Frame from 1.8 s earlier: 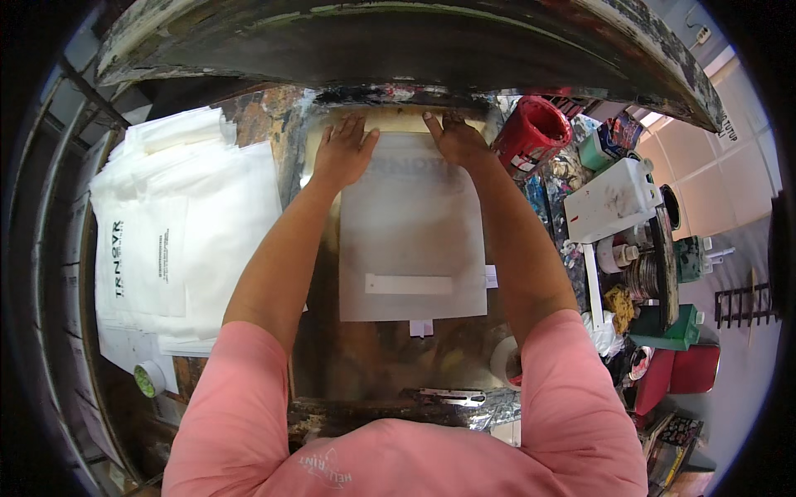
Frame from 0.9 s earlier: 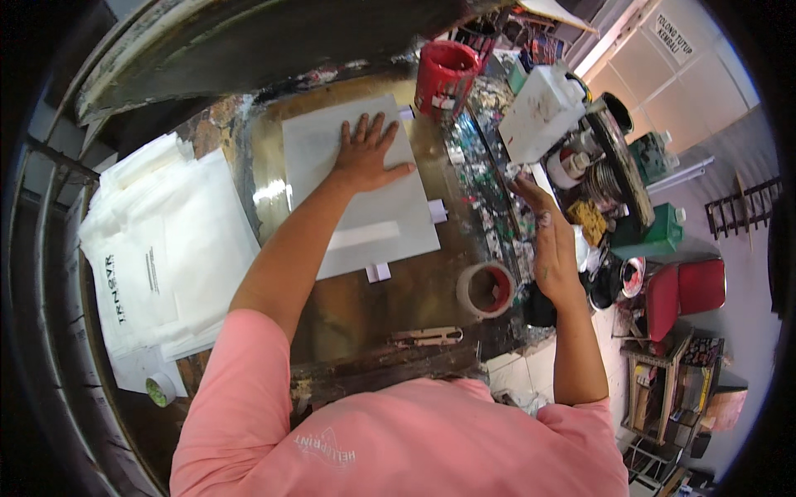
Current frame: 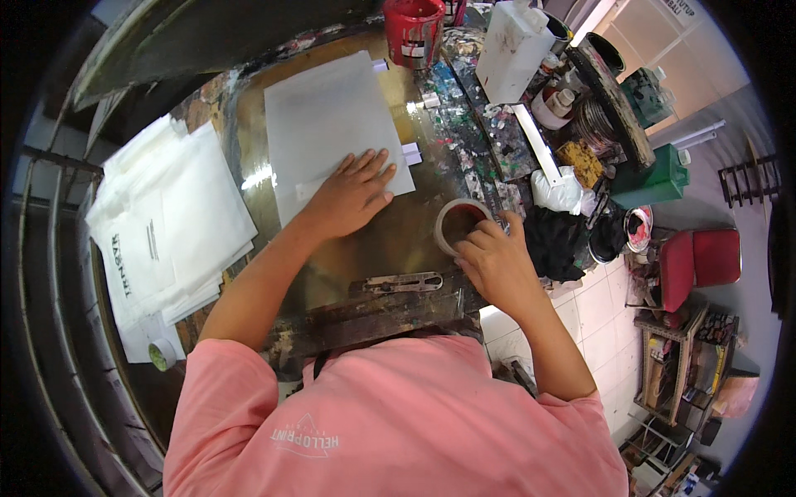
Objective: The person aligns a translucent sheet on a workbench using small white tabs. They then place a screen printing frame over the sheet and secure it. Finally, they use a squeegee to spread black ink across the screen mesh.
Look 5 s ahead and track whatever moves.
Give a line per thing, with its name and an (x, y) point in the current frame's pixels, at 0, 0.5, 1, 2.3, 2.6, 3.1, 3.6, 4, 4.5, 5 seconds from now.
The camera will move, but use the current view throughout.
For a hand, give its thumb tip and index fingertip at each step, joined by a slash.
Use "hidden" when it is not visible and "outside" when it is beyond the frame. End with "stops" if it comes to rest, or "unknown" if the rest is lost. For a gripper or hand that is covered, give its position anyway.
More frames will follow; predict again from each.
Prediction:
roll of clear tape with red core: (463, 226) (519, 151) stops
left hand: (388, 198)/(390, 168) (397, 207)/(404, 181) (399, 207)/(408, 182) (404, 211)/(410, 186) (410, 220)/(417, 195) unknown
right hand: (465, 263)/(462, 245) (519, 173)/(520, 149) (456, 234)/(466, 208) (450, 210)/(445, 192) (452, 210)/(455, 207) (450, 196)/(452, 190) (442, 202)/(451, 192) (443, 212)/(444, 208) (454, 190)/(466, 175) (432, 188)/(437, 172)

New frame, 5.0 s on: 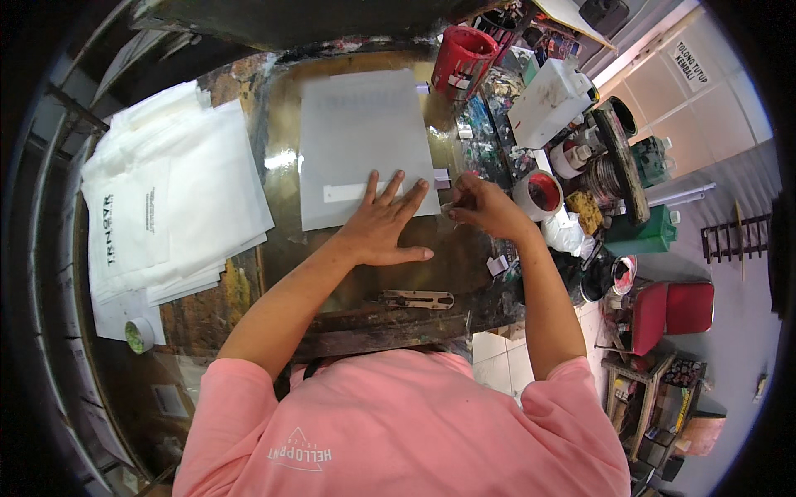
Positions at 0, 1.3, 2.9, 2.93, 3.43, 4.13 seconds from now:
right hand: (454, 213)/(461, 198) (447, 211)/(456, 198) (431, 246)/(442, 211) (431, 249)/(442, 211) (431, 257)/(447, 213) (415, 255)/(438, 216)

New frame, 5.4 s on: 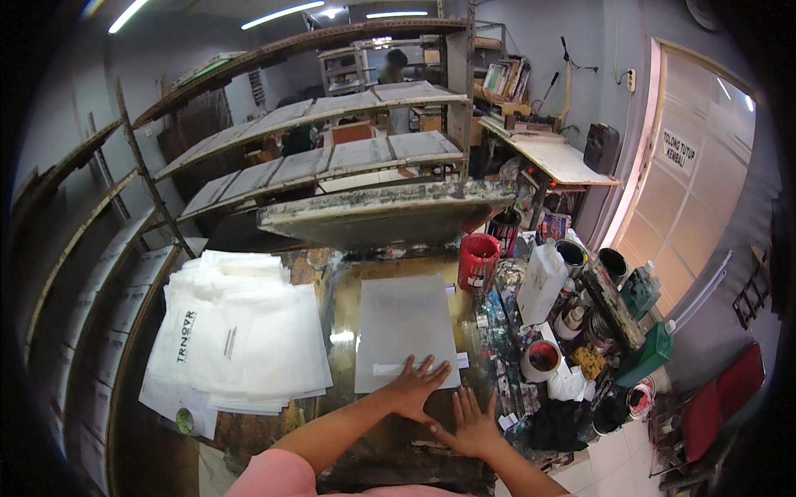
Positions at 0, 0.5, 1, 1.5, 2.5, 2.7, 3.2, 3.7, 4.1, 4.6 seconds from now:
roll of clear tape with red core: (540, 360) (540, 360) (540, 360) (540, 360) (540, 360) (540, 360) (540, 360) (540, 360) (534, 358) (554, 340)
left hand: (431, 427)/(446, 367) (433, 428)/(449, 367) (429, 428)/(448, 370) (432, 428)/(450, 370) (420, 426)/(443, 369) (422, 430)/(442, 371) (431, 427)/(448, 366) (429, 425)/(428, 372) (439, 424)/(431, 381) (398, 427)/(401, 383)
right hand: (432, 429)/(459, 392) (433, 428)/(458, 392) (432, 430)/(459, 393) (433, 431)/(460, 393) (426, 425)/(451, 394) (428, 431)/(454, 396) (433, 429)/(460, 394) (434, 430)/(458, 396) (523, 374)/(535, 352) (546, 358)/(548, 341)

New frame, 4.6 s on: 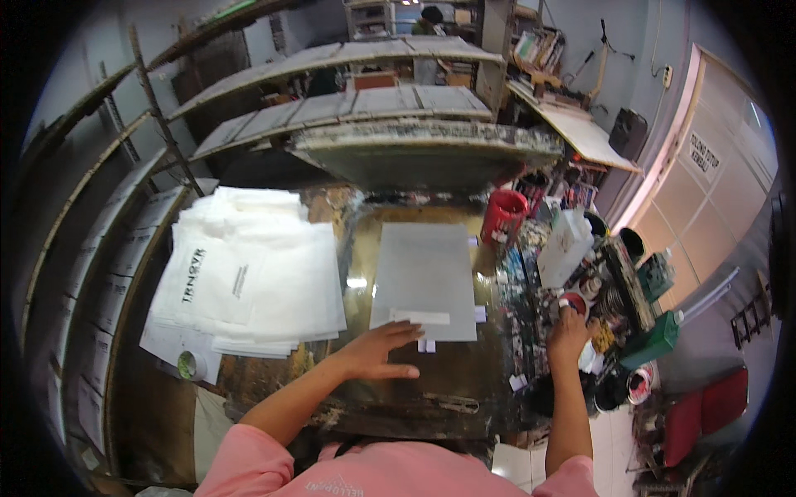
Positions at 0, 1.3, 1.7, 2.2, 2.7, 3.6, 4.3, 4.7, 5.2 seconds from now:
strip of clear tape: hidden (362, 428) (362, 428) (369, 426) (391, 425) (381, 424) (391, 432) (397, 440) (388, 446)
left hand: (412, 378)/(418, 331) (266, 365)/(257, 348) (335, 432)/(323, 416) (322, 422)/(320, 419) (325, 420)/(316, 419) (324, 425)/(315, 428) (331, 441)/(320, 442) (332, 447)/(321, 446) (340, 449)/(328, 447)
right hand: (559, 324)/(563, 308) (433, 392)/(429, 366) (471, 413)/(471, 391) (460, 409)/(462, 389) (470, 421)/(476, 402) (443, 406)/(445, 386) (456, 427)/(462, 409) (458, 430)/(464, 411) (451, 414)/(456, 394)

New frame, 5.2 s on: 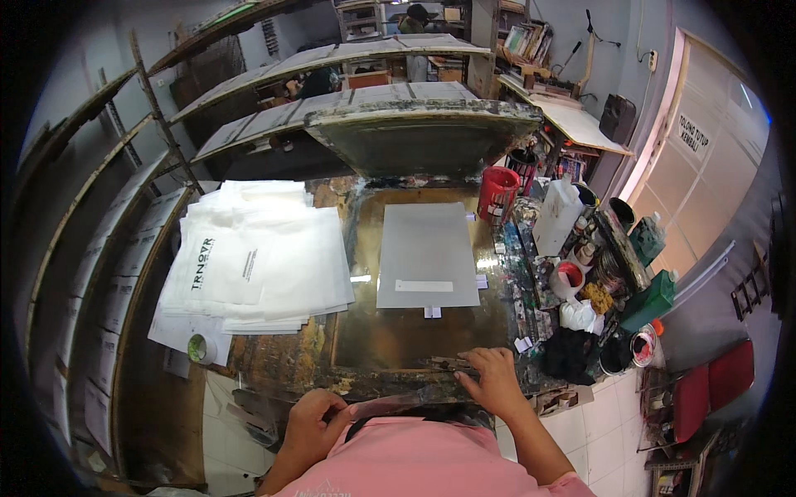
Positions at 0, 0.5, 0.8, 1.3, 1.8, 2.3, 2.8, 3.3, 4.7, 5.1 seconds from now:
strip of clear tape: (400, 403) (395, 398) (393, 385) (391, 377) (392, 377) (394, 376) (394, 396) (394, 400) (421, 330) (425, 321)
left hand: (353, 413)/(340, 412) (357, 406)/(345, 405) (348, 400)/(336, 398) (349, 387)/(338, 383) (348, 388)/(339, 383) (341, 383)/(331, 382) (354, 412)/(343, 407) (340, 402)/(328, 396) (336, 318)/(329, 323) (346, 314)/(340, 320)
right hand: (459, 377)/(463, 357) (444, 331)/(458, 300) (436, 327)/(450, 295) (438, 331)/(452, 299) (445, 324)/(469, 294) (477, 340)/(480, 320) (444, 397)/(439, 378) (452, 397)/(455, 387) (520, 331)/(521, 328) (518, 315)/(516, 318)

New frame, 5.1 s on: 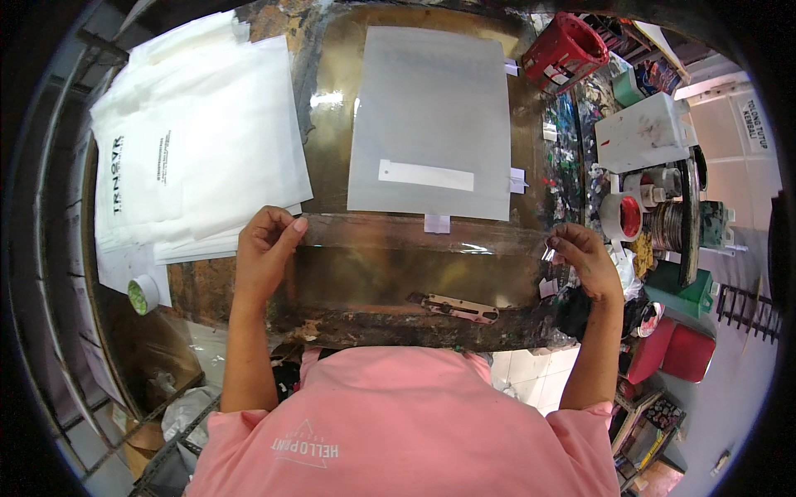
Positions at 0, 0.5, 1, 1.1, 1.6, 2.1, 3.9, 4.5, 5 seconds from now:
strip of clear tape: (425, 235) (431, 234) (429, 246) (428, 250) (272, 375) (204, 368) (118, 415) (120, 402) (123, 359)
small white tab: (437, 224) (437, 224) (437, 224) (437, 224) (437, 224) (437, 224) (432, 210) (432, 207) (441, 185)
left hand: (301, 220)/(293, 228) (304, 221)/(296, 229) (295, 234)/(287, 243) (289, 238)/(281, 247) (106, 410)/(93, 396) unknown
right hand: (553, 242)/(548, 241) (551, 238)/(552, 229) (559, 247)/(564, 237) (562, 252)/(568, 239) (456, 305)/(461, 264) (394, 289)/(397, 254) (430, 210)/(444, 207) (435, 207)/(446, 202) (436, 184)/(445, 181)

